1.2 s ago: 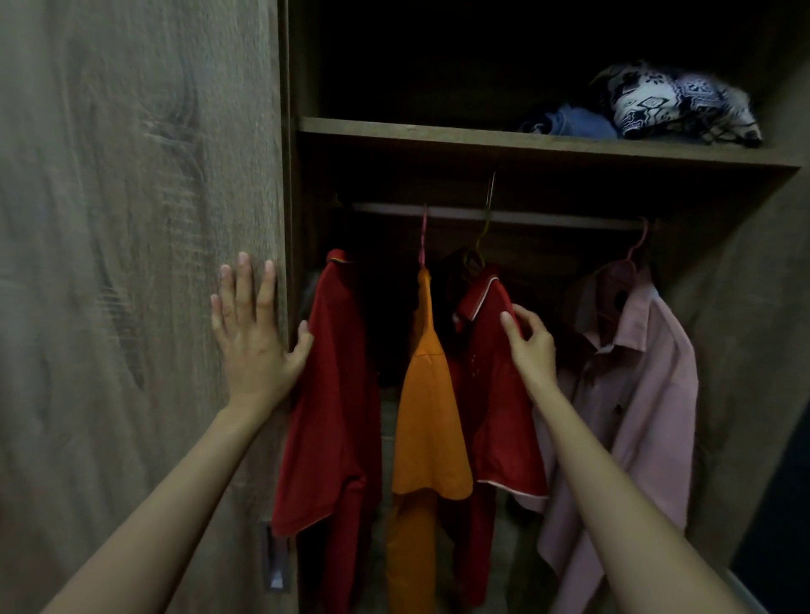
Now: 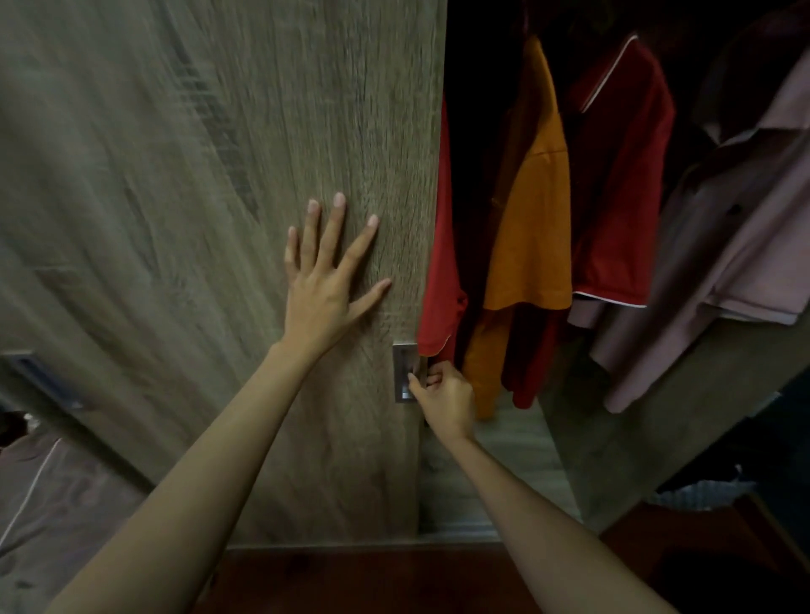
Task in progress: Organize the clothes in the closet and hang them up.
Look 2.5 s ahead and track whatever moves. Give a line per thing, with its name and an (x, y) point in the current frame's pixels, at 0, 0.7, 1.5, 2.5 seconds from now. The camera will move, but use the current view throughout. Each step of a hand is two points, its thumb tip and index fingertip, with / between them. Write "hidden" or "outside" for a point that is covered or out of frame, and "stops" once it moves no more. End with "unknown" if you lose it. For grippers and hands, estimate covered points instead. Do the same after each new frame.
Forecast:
wood-grain sliding closet door: (234, 241) (444, 231) (677, 222) (719, 229)
left hand: (386, 274)/(363, 214) (526, 302)/(542, 249) (685, 315)/(721, 264) (717, 319)/(756, 268)
right hand: (411, 378)/(427, 381) (556, 374)/(563, 385) (738, 371)/(736, 380) (773, 368)/(791, 373)

